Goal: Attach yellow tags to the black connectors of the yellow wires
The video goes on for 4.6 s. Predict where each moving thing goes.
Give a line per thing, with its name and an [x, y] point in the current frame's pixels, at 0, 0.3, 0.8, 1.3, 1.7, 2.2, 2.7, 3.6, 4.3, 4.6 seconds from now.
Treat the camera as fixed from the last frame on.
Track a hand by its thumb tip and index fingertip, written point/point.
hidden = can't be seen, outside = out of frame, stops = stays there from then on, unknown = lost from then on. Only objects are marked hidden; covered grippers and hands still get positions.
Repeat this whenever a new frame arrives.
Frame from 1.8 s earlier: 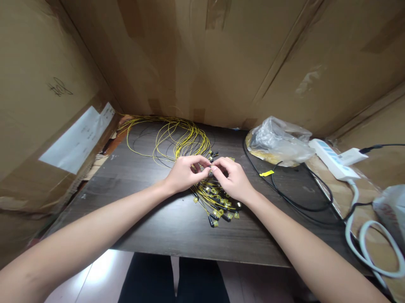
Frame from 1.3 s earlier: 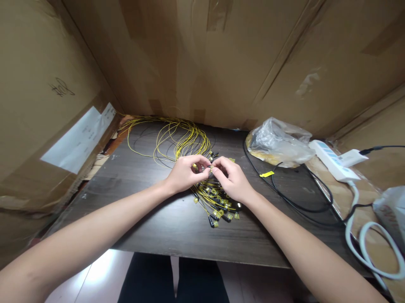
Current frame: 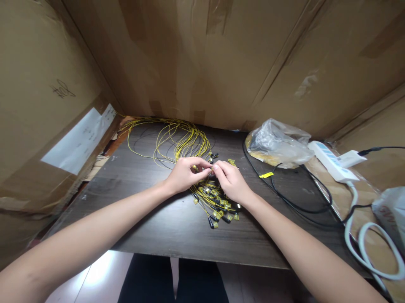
left hand: [211, 170]/[212, 169] [209, 166]/[213, 165] [208, 168]/[214, 161] [207, 170]/[210, 157] [207, 169]/[212, 159] [207, 169]/[213, 160] [207, 170]/[214, 162] [209, 171]/[214, 164] [211, 174]/[215, 167] [213, 174]/[217, 163]
right hand: [213, 165]/[216, 177] [213, 167]/[212, 175] [210, 169]/[211, 170] [210, 171]/[206, 167] [210, 170]/[206, 166] [210, 171]/[206, 168] [210, 172]/[206, 169] [232, 156]/[226, 151] [238, 172]/[236, 171] [228, 188]/[226, 184]

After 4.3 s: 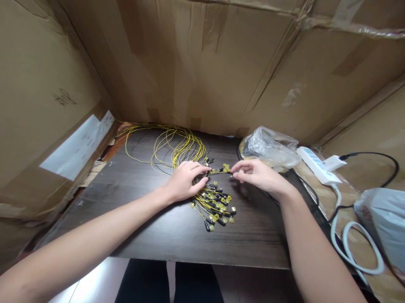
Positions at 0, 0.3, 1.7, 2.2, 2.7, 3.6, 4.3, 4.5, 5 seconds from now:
small yellow tag: hidden hidden hidden [232, 165] [224, 166] [211, 169] stops
left hand: [207, 179]/[211, 172] [209, 178]/[213, 167] [210, 181]/[209, 182] [208, 178]/[213, 170] [205, 174]/[211, 170] [207, 171]/[209, 167] [208, 173]/[209, 170] stops
right hand: [232, 176]/[231, 176] [223, 191]/[221, 187] [252, 155]/[251, 159] [235, 164]/[231, 165] [226, 165]/[223, 166] [212, 172]/[211, 171] [211, 173]/[209, 173] stops

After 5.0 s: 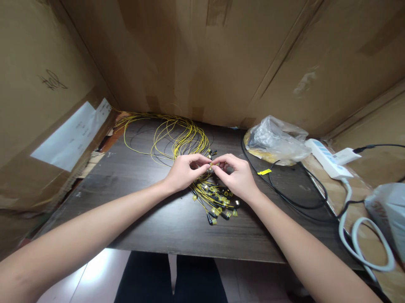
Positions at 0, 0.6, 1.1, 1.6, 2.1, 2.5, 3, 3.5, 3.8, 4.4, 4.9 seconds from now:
right hand: [214, 166]/[212, 166] [213, 165]/[212, 170] [213, 165]/[213, 170] [214, 163]/[218, 175] [214, 164]/[216, 177] [214, 163]/[216, 175] [214, 164]/[215, 175] [213, 164]/[214, 172] [214, 162]/[218, 175] [214, 163]/[215, 173] [214, 163]/[214, 173]

